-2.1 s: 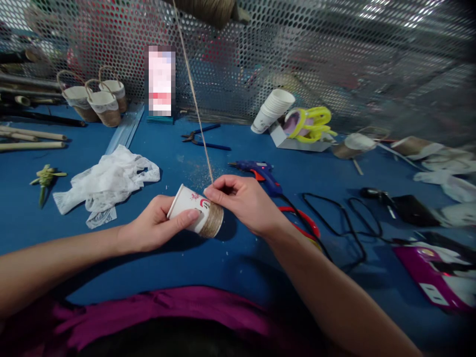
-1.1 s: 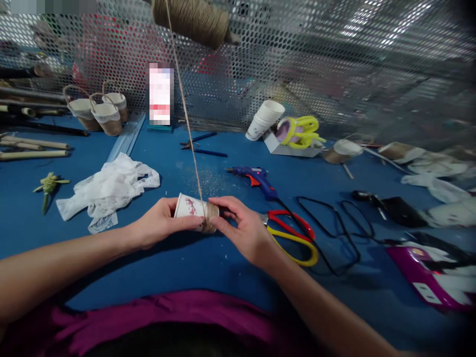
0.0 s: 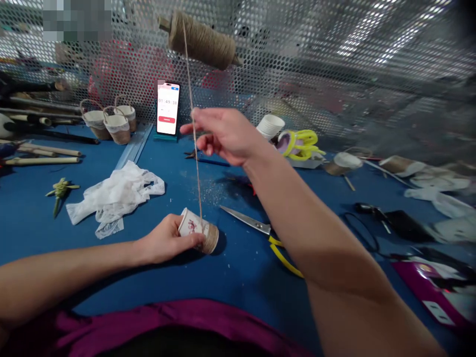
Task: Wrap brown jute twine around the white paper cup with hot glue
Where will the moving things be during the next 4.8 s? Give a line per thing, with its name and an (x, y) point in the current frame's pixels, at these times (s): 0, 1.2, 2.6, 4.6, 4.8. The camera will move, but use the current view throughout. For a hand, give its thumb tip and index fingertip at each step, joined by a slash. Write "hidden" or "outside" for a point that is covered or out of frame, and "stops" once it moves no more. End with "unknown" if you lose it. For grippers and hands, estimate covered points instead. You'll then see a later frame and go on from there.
white paper cup partly wrapped in twine: (199, 231) (199, 230) (194, 215) stops
blue hot glue gun: hidden (258, 187) hidden (252, 233) (251, 235)
brown jute twine strand: (196, 164) (190, 180) stops
left hand: (205, 238)/(204, 242) (207, 235)/(209, 235) (199, 214)/(202, 215) stops
right hand: (192, 111)/(188, 125) (261, 191)/(266, 186) unknown

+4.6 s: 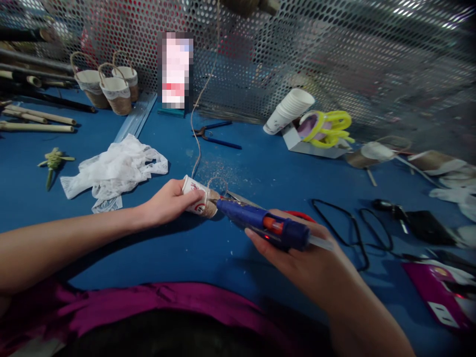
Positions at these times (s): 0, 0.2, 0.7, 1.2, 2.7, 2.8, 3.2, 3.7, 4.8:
blue hot glue gun: (264, 223) (264, 225) (264, 228) (264, 221) (268, 216) (271, 220) (272, 220) (271, 221) (269, 213)
left hand: (204, 192)/(208, 199) (204, 193)/(208, 199) (204, 193)/(209, 201) (205, 193)/(210, 200) (203, 204)/(204, 215) (203, 203)/(206, 213) (203, 205)/(201, 217) (204, 204)/(201, 216) (203, 203)/(205, 213)
right hand: (253, 238)/(252, 236) (254, 230)/(255, 234) (249, 236)/(256, 235) (255, 223)/(254, 229) (254, 226)/(259, 232) (254, 231)/(259, 232) (255, 232)/(260, 236) (256, 230)/(259, 236) (254, 224)/(265, 240)

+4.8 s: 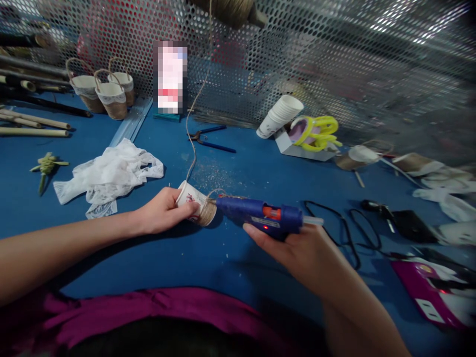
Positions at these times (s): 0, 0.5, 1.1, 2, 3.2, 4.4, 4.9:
blue hot glue gun: (262, 215) (263, 214) (261, 214) (265, 218) (279, 210) (257, 173) (257, 173)
brown jute twine strand: (194, 158) (194, 158) (195, 158) (195, 158) (194, 154) (188, 157) (180, 162)
left hand: (198, 205)/(200, 216) (197, 208)/(196, 219) (197, 208)/(195, 221) (198, 208)/(197, 219) (198, 197)/(202, 206) unknown
right hand: (248, 226)/(259, 241) (250, 223)/(265, 244) (249, 224)/(261, 241) (249, 228)/(261, 244) (259, 226)/(269, 241) (212, 183)/(199, 192) (219, 186)/(218, 188)

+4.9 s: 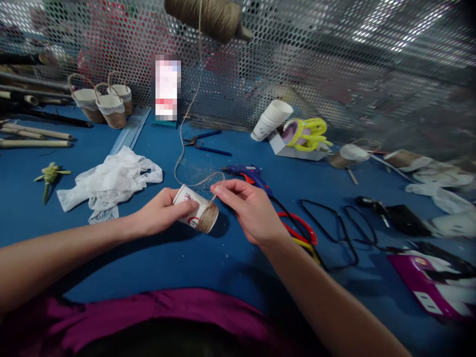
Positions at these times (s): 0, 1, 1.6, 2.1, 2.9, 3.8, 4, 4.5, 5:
white paper cup partly wrapped in twine: (196, 210) (198, 214) (198, 212) (198, 212) (197, 199) (196, 218) (193, 212) (191, 202) (193, 202)
blue hot glue gun: (249, 176) (249, 176) (249, 176) (249, 176) (249, 176) (249, 176) (250, 173) (252, 168) (264, 210)
brown jute twine strand: (178, 167) (177, 164) (177, 166) (176, 166) (181, 157) (175, 161) (176, 157) (173, 154) (172, 154)
left hand: (198, 205)/(198, 215) (198, 216)/(190, 229) (198, 216)/(195, 225) (203, 228)/(196, 225) (201, 212)/(205, 204) (201, 211)/(185, 228) (198, 209)/(196, 222) (194, 196)/(197, 205) (194, 199)/(193, 213)
right hand: (215, 188)/(215, 190) (209, 196)/(212, 199) (208, 196)/(211, 200) (208, 194)/(211, 199) (211, 206)/(210, 189) (191, 199)/(184, 190) (227, 179)/(222, 173) (255, 184)/(258, 175) (242, 224)/(245, 230)

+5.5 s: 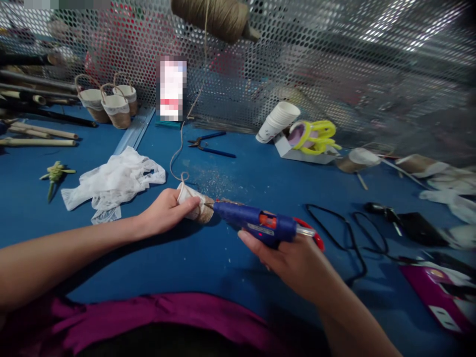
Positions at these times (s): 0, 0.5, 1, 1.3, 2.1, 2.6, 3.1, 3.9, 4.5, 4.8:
blue hot glue gun: (257, 221) (256, 226) (255, 227) (255, 228) (255, 230) (255, 231) (254, 232) (253, 231) (255, 230) (256, 227)
right hand: (241, 236)/(252, 250) (241, 237)/(242, 231) (241, 238)/(240, 231) (242, 238)/(241, 230) (243, 239)/(242, 233) (242, 240)/(247, 244) (243, 243)/(244, 241) (240, 240)/(242, 240) (241, 239)/(240, 233) (244, 238)/(241, 231)

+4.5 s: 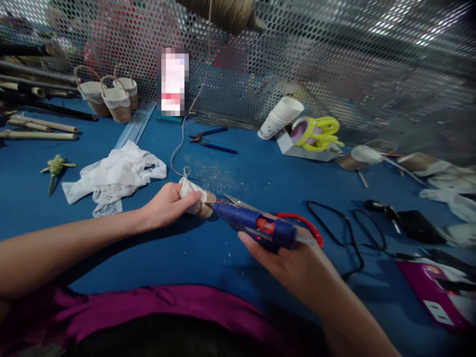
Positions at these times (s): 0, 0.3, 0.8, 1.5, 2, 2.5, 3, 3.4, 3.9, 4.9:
blue hot glue gun: (256, 224) (257, 222) (258, 218) (257, 218) (260, 221) (260, 221) (256, 212) (257, 213) stops
left hand: (200, 194)/(202, 204) (200, 196)/(199, 208) (200, 200)/(197, 213) (201, 199)/(197, 213) (200, 199)/(196, 213) (200, 201)/(195, 216) (201, 205)/(190, 218) (201, 206)/(189, 220) (201, 206)/(190, 219) (201, 202)/(192, 217)
right hand: (242, 233)/(241, 227) (245, 232)/(242, 226) (245, 228)/(246, 231) (246, 229)/(248, 236) (245, 230)/(245, 232) (247, 232)/(251, 237) (244, 225)/(265, 250) (245, 225)/(272, 255) (247, 224)/(260, 245) (247, 227)/(254, 237)

